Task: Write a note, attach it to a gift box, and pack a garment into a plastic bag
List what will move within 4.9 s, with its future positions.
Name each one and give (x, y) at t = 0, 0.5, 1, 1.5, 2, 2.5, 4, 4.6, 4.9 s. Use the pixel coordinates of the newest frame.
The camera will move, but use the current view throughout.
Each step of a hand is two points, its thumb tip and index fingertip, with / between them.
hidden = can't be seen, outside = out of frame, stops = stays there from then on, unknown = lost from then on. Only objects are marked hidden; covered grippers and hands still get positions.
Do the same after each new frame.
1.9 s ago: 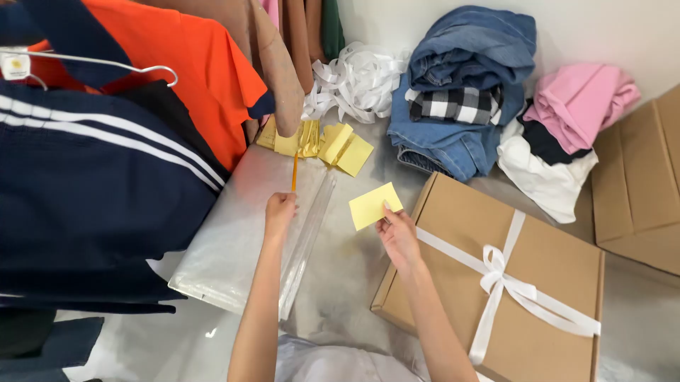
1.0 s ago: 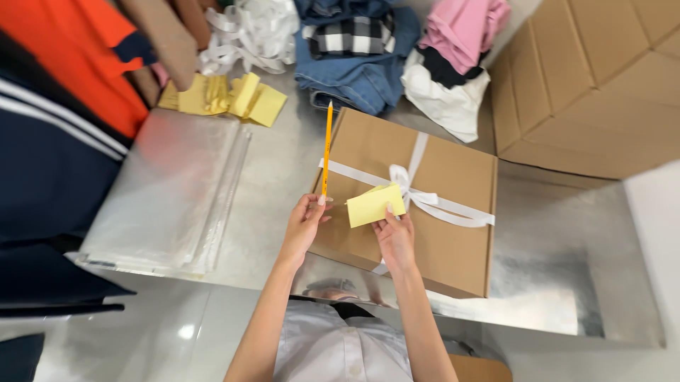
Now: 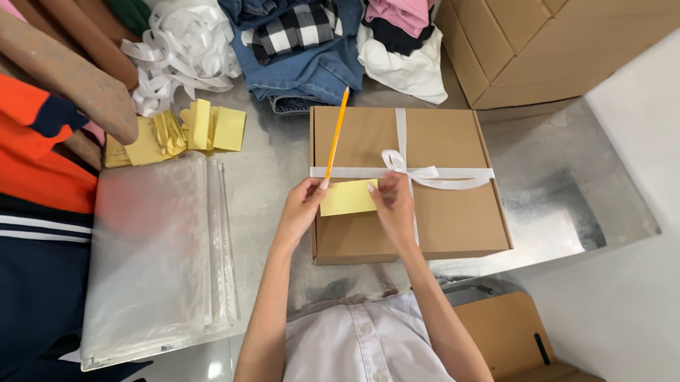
yellow pencil: (337, 136) (389, 162) (372, 176) (380, 187) (384, 188) (382, 180) (375, 185) (386, 180) (382, 190)
left hand: (325, 183)/(330, 185) (331, 189)/(333, 181) (331, 202)/(319, 191) (343, 204)/(306, 190) (343, 206)/(309, 191) (343, 207)/(311, 192) (345, 209)/(310, 195) (350, 206)/(312, 194) (341, 211)/(305, 199)
right hand: (370, 187)/(386, 175) (383, 164)/(383, 175) (381, 163)/(359, 156) (355, 171)/(335, 175) (336, 186)/(342, 186) (339, 184)/(347, 195) (338, 190)/(344, 198) (337, 180)/(349, 190) (334, 187)/(341, 186)

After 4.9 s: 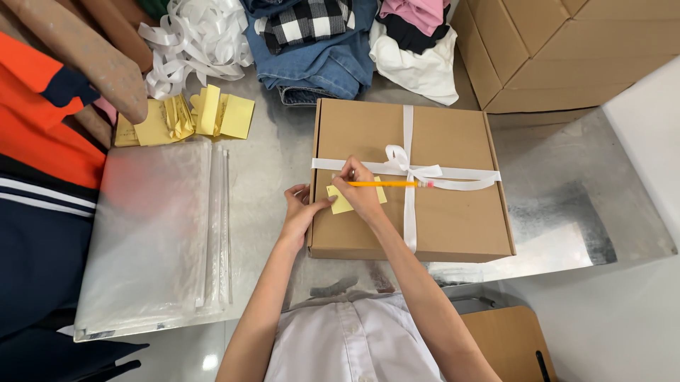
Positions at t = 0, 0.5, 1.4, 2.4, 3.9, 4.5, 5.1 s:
yellow pencil: (382, 184) (378, 175) (377, 176) (388, 173) (390, 171) stops
left hand: (339, 201)/(304, 188) (338, 202)/(305, 190) (338, 203)/(304, 192) (343, 206)/(309, 184) (349, 196)/(316, 176) stops
right hand: (335, 177)/(341, 177) (337, 181)/(345, 189) (340, 183)/(347, 190) (345, 181)/(353, 187) stops

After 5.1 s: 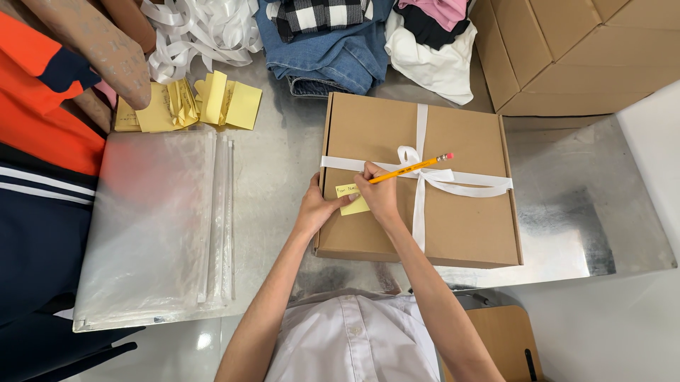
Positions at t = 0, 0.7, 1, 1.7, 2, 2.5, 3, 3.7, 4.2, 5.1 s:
yellow pencil: (406, 170) (405, 174) (410, 169) (409, 172) (409, 172) (422, 172) (417, 173) (416, 170) (418, 173) (427, 169)
right hand: (361, 178)/(368, 186) (362, 179)/(369, 187) (365, 176)/(372, 185) (365, 177)/(372, 185) (365, 177)/(372, 185) (369, 173)/(376, 182) (368, 175)/(375, 184) (370, 177)/(377, 184) (372, 176)/(377, 185) (375, 174)/(381, 182)

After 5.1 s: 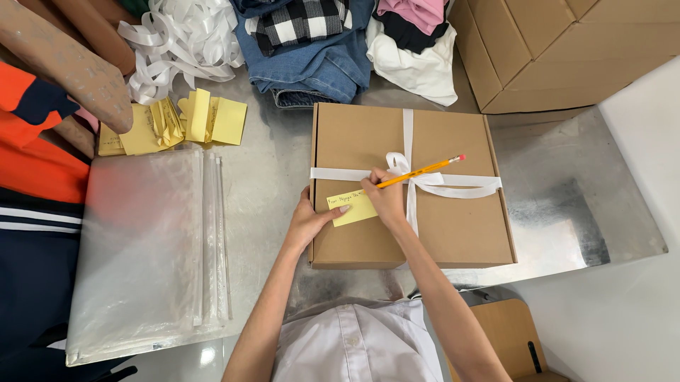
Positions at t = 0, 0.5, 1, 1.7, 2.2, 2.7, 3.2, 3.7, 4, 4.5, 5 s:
yellow pencil: (416, 173) (413, 177) (417, 176) (424, 172) (420, 175) (421, 177) (422, 175) (424, 176) (426, 175) (427, 174) (414, 188)
right hand: (365, 181)/(371, 189) (365, 182)/(372, 190) (368, 182)/(375, 191) (373, 181)/(381, 189) (372, 182)/(380, 189) (373, 181)/(381, 189) (375, 181)/(383, 190) (376, 180)/(384, 189) (378, 179)/(385, 188) (380, 179)/(386, 189) (351, 177)/(364, 189)

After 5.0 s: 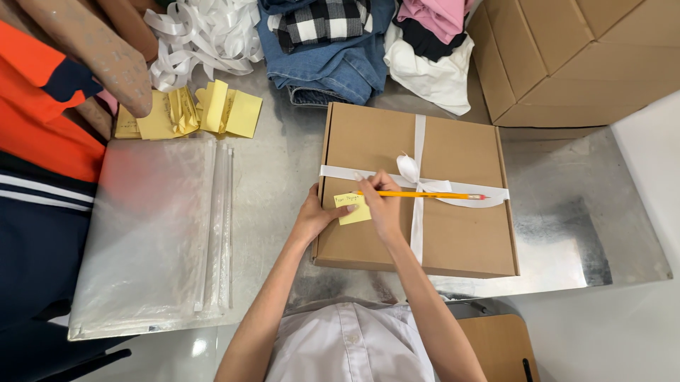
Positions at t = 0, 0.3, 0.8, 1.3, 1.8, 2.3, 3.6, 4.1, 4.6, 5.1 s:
yellow pencil: (421, 194) (405, 190) (392, 194) (393, 193) (396, 192) (390, 194) (412, 188) (412, 193) (408, 187) (405, 187)
right hand: (359, 178)/(371, 191) (351, 193)/(360, 201) (346, 193)/(353, 205) (348, 197)/(354, 205) (350, 197)/(355, 205) (351, 199)/(357, 207) (358, 193)/(366, 201) stops

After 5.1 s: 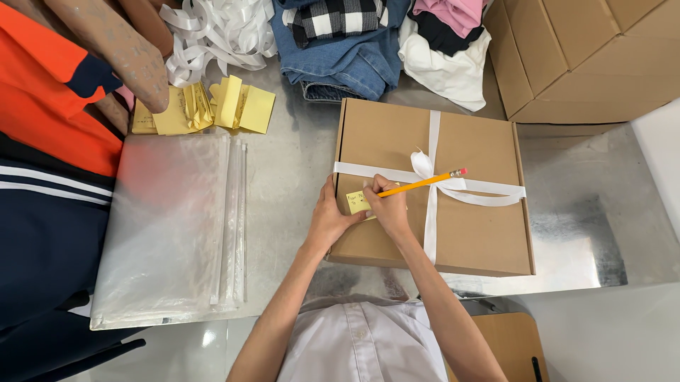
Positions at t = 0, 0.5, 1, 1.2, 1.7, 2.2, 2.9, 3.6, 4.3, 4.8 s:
yellow pencil: (418, 185) (418, 185) (418, 184) (418, 184) (420, 186) (421, 184) (430, 184) (428, 186) (430, 184) (439, 179)
right hand: (368, 189)/(374, 199) (369, 193)/(376, 200) (371, 193)/(378, 200) (371, 193)/(378, 201) (373, 193)/(379, 201) (375, 193)/(381, 200) (383, 187)/(388, 196) (382, 188)/(387, 197) (383, 189)/(390, 198) (388, 187)/(394, 196)

